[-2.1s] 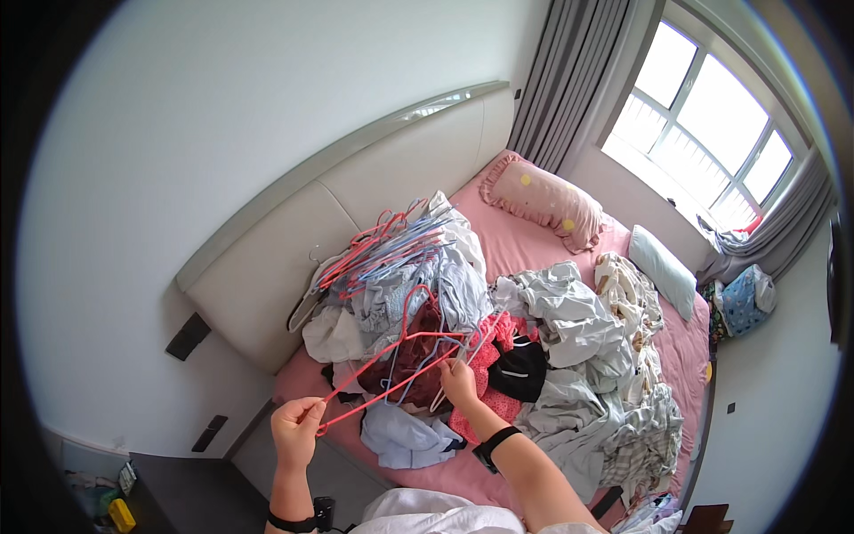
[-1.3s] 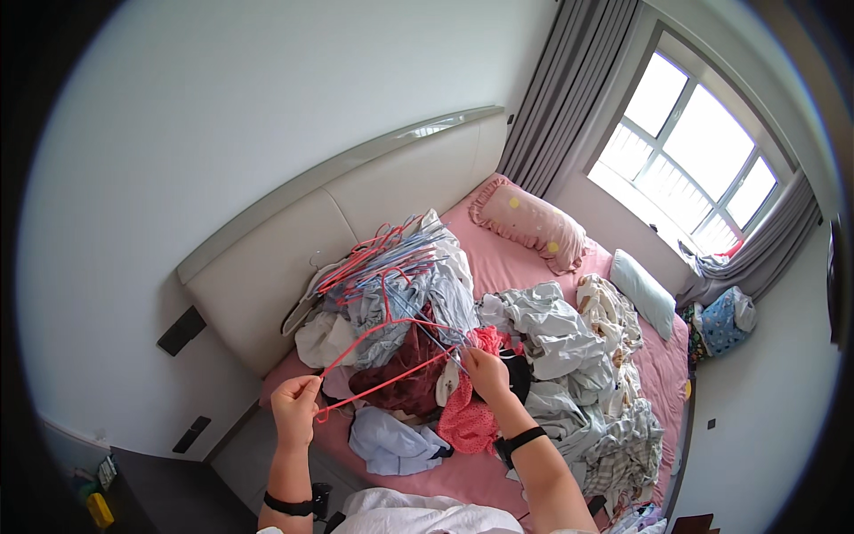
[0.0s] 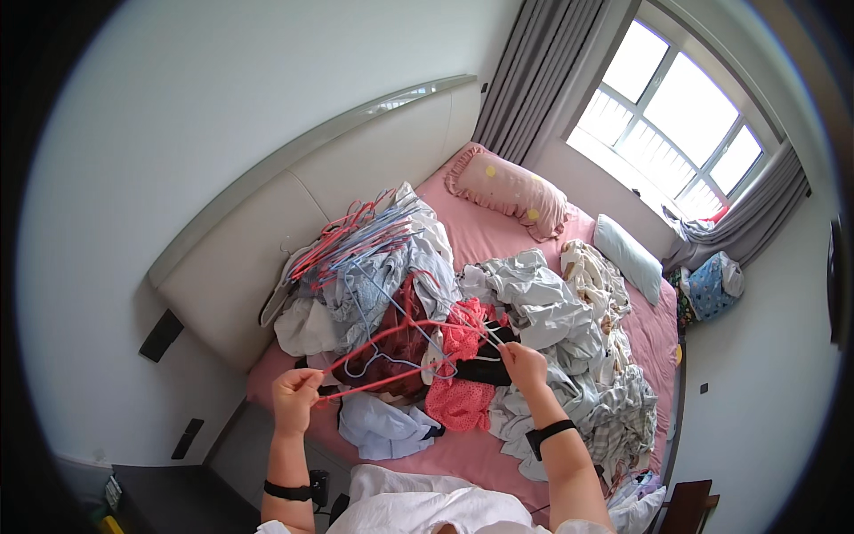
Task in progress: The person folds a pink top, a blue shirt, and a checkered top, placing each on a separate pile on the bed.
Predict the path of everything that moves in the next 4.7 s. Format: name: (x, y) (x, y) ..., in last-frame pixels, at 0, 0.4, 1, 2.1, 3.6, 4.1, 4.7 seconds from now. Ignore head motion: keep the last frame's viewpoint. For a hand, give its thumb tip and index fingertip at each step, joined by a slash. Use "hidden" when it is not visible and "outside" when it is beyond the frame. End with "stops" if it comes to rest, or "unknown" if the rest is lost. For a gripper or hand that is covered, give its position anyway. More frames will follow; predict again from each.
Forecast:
red hanger: (404, 350) (345, 304) (345, 302) (413, 321) (248, 285) (419, 267) (481, 268)
white hanger: (480, 336) (524, 352) hidden hidden hidden hidden hidden
blue hanger: (387, 331) (387, 331) (390, 330) (562, 382) stops
pink knit top: (462, 374) (462, 374) (462, 374) (462, 374) (349, 416) (443, 387) (421, 375)
left hand: (317, 377)/(320, 377) (265, 368)/(271, 369) (273, 379)/(280, 387) (354, 377)/(348, 394) (255, 387)/(250, 408) (391, 349)/(384, 363) (443, 342)/(427, 357)
right hand: (497, 350)/(502, 353) (565, 376)/(553, 381) (402, 380)/(407, 370) (449, 363)/(450, 359) (457, 363)/(456, 351) (443, 445)/(441, 437) (482, 362)/(474, 348)

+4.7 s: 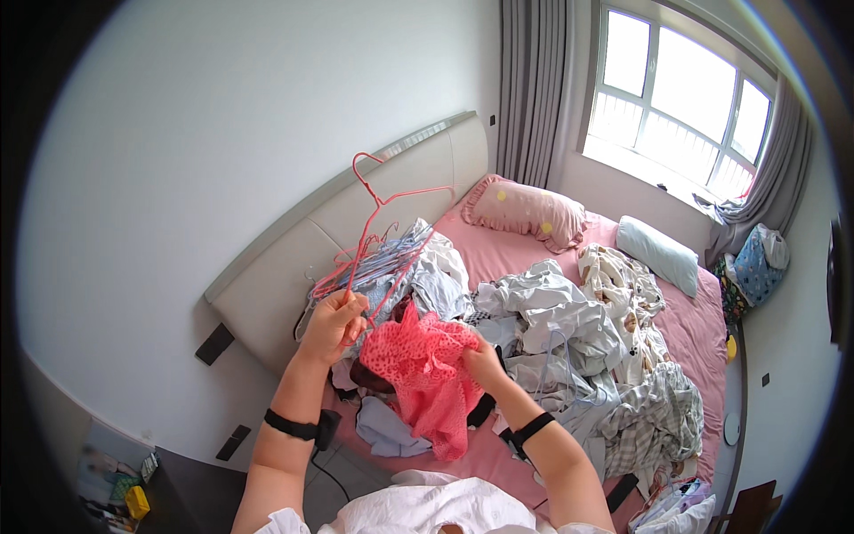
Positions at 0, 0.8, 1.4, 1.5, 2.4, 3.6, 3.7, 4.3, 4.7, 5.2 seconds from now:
red hanger: (394, 247) (401, 195) (484, 312) (499, 313) (582, 331) (568, 288) (567, 285) (512, 288) (498, 290) (496, 293)
pink knit top: (427, 374) (438, 372) (490, 388) (485, 405) (561, 386) (544, 353) (544, 350) (490, 370) (485, 380) (462, 392)
left hand: (371, 301)/(360, 311) (394, 270)/(388, 270) (483, 360)/(468, 364) (497, 377)/(481, 378) (540, 401)/(535, 384) (488, 349)/(498, 340) (490, 350)/(499, 340) (447, 336)/(456, 331) (434, 335)/(444, 332) (443, 340)/(450, 337)
right hand: (458, 349)/(452, 337) (486, 441)/(494, 434) (515, 359)/(502, 359) (504, 362)/(495, 360) (607, 355)/(605, 331) (579, 322)/(560, 314) (572, 316)/(552, 309) (513, 329)/(526, 305) (507, 348)/(517, 348) (459, 358)/(465, 366)

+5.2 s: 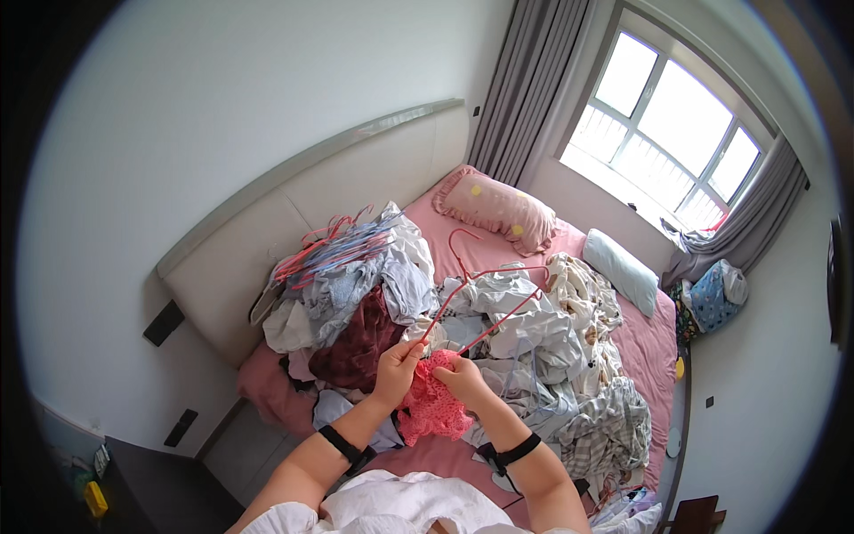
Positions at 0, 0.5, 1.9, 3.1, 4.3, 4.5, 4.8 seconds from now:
red hanger: (480, 303) (427, 314) (428, 296) (432, 290) (457, 303) (448, 313) (416, 318)
pink knit top: (432, 400) (438, 371) (433, 371) (401, 373) (437, 379) (417, 388) (382, 383)
left hand: (420, 348)/(426, 344) (395, 345)/(401, 345) (352, 345)/(350, 342) (351, 352)/(350, 351) (379, 351)/(378, 352) (369, 354)/(365, 354) (340, 367)/(336, 366)
right hand: (434, 368)/(439, 374) (469, 354)/(460, 347) (521, 292)/(519, 297) (408, 358)/(416, 351) (387, 412)/(381, 399) (386, 430)/(373, 417) (413, 392)/(415, 383)

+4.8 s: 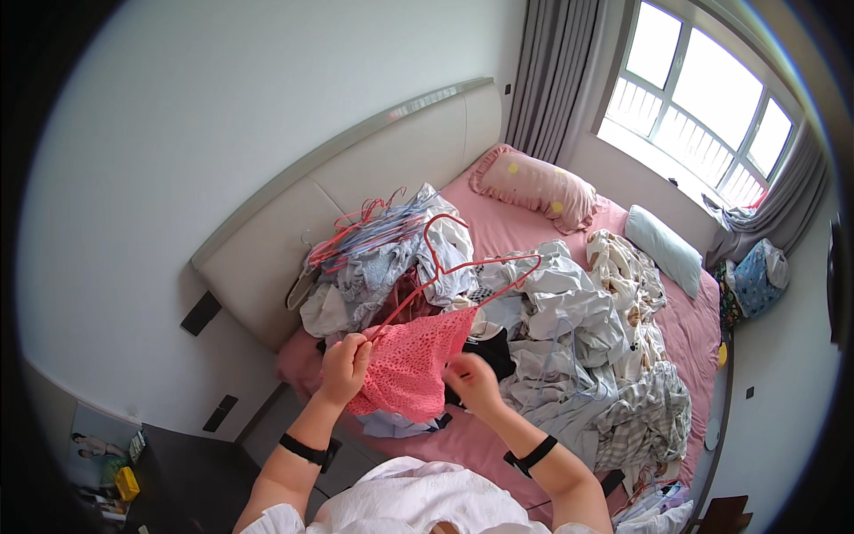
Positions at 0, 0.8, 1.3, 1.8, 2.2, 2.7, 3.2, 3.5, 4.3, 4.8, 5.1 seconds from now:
red hanger: (446, 296) (365, 294) (400, 287) (428, 276) (493, 275) (524, 297) (551, 328) (544, 337) (510, 326) (620, 446) outside
pink knit top: (411, 363) (375, 351) (392, 332) (410, 328) (458, 337) (497, 388) (505, 429) (489, 414) (446, 369) (597, 407) outside
black garment with white trim: (488, 358) (473, 354) (465, 364) (499, 336) (600, 366) (578, 387) (577, 356) (562, 369) (556, 350) (677, 408) (693, 525)
left hand: (368, 346)/(365, 346) (319, 350)/(321, 357) (347, 335)/(348, 342) (372, 331)/(372, 339) (417, 324)/(416, 331) (454, 347)/(447, 350) (471, 371)/(467, 370) (455, 368)/(451, 366) (422, 335)/(425, 333) (547, 451)/(551, 449) (600, 488)/(609, 484)
right hand: (444, 373)/(447, 364) (486, 364)/(498, 353) (471, 383)/(489, 380) (515, 376)/(516, 365) (629, 372)/(612, 348) (629, 377)/(595, 345) (495, 366)/(518, 341) (576, 357)/(592, 356) (586, 360)/(593, 358) (612, 450)/(614, 439) outside

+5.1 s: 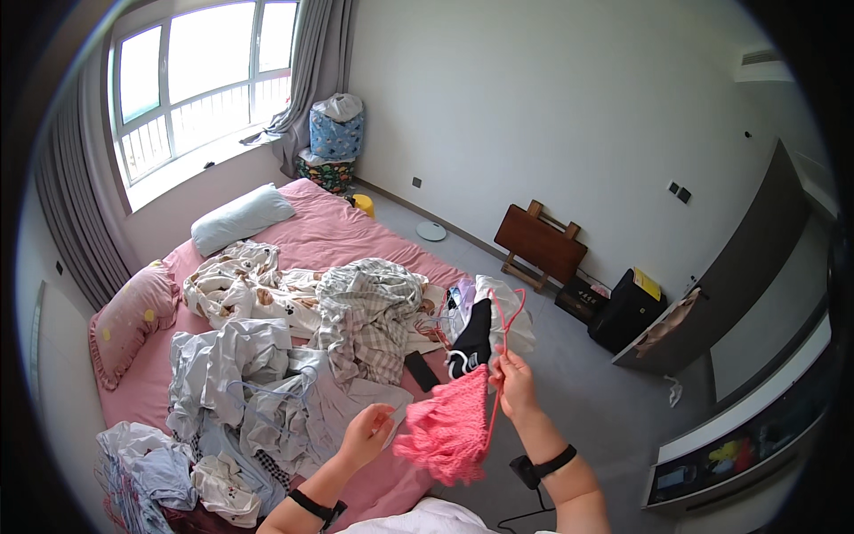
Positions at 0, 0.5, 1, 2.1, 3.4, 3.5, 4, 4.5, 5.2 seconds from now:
red hanger: (496, 363) (502, 307) (460, 325) hidden hidden hidden hidden hidden hidden
blue hanger: (274, 407) (274, 407) (274, 407) (295, 401) (269, 463) (263, 451) (142, 396) (220, 457) (239, 447)
pink knit top: (447, 427) (539, 321) (496, 321) (487, 346) stops
black garment with white trim: (471, 339) (521, 279) (485, 284) (480, 297) stops
maroon garment: (198, 519) (198, 519) (198, 519) (198, 519) (201, 532) (199, 529) (212, 482) (232, 509) (269, 511)
left hand: (391, 423)/(390, 413) (388, 386)/(389, 384) (354, 395)/(355, 393) outside (212, 529)/(208, 522) (203, 521)/(201, 514) (157, 476)/(149, 468) (210, 533)/(196, 521) (247, 509)/(244, 511)
right hand: (503, 356)/(495, 348) (499, 305)/(497, 301) (437, 330)/(443, 324) (344, 415)/(339, 410) (298, 446)/(300, 451) (298, 438)/(302, 444) (260, 469)/(233, 441) (269, 447)/(264, 440) (295, 430)/(300, 433)

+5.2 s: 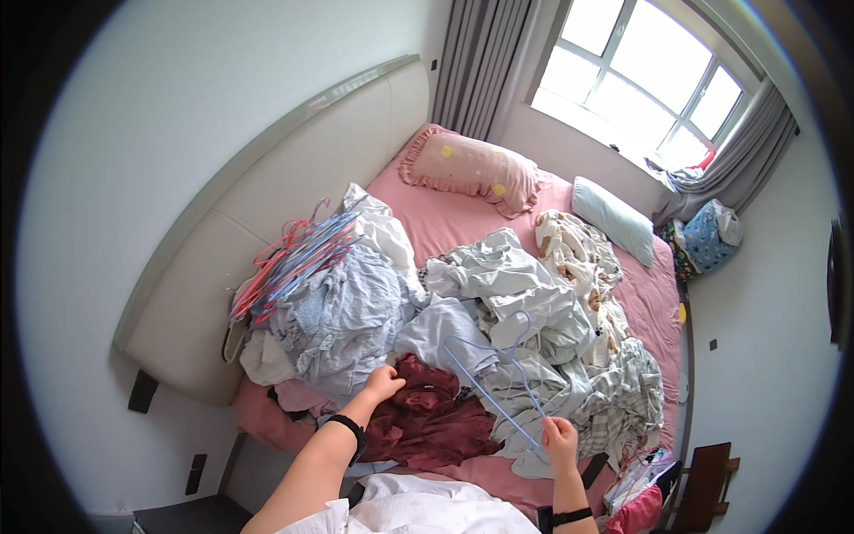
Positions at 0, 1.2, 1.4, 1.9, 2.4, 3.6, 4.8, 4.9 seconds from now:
blue hanger: (502, 376) (528, 391) (525, 384) (501, 397) (516, 381) (457, 320) (506, 297) (499, 299)
maroon garment: (430, 417) (480, 453) stops
pale lavender-blue garment: (446, 334) (408, 354) (405, 368) (430, 416) (433, 355) (446, 396) (495, 400) (495, 400)
left hand: (403, 382)/(395, 377) (373, 356)/(381, 338) (361, 354)/(366, 339) (429, 449)/(408, 437) (444, 366)/(446, 350) (509, 398)/(510, 393) (481, 369)/(479, 359) (484, 373)/(480, 363)
right hand: (547, 419)/(544, 425) (578, 437)/(573, 442) (570, 420)/(564, 426) (540, 414)/(536, 420) (552, 407)/(546, 415) (526, 376)/(521, 385) (577, 368)/(566, 381) (574, 370)/(564, 382)

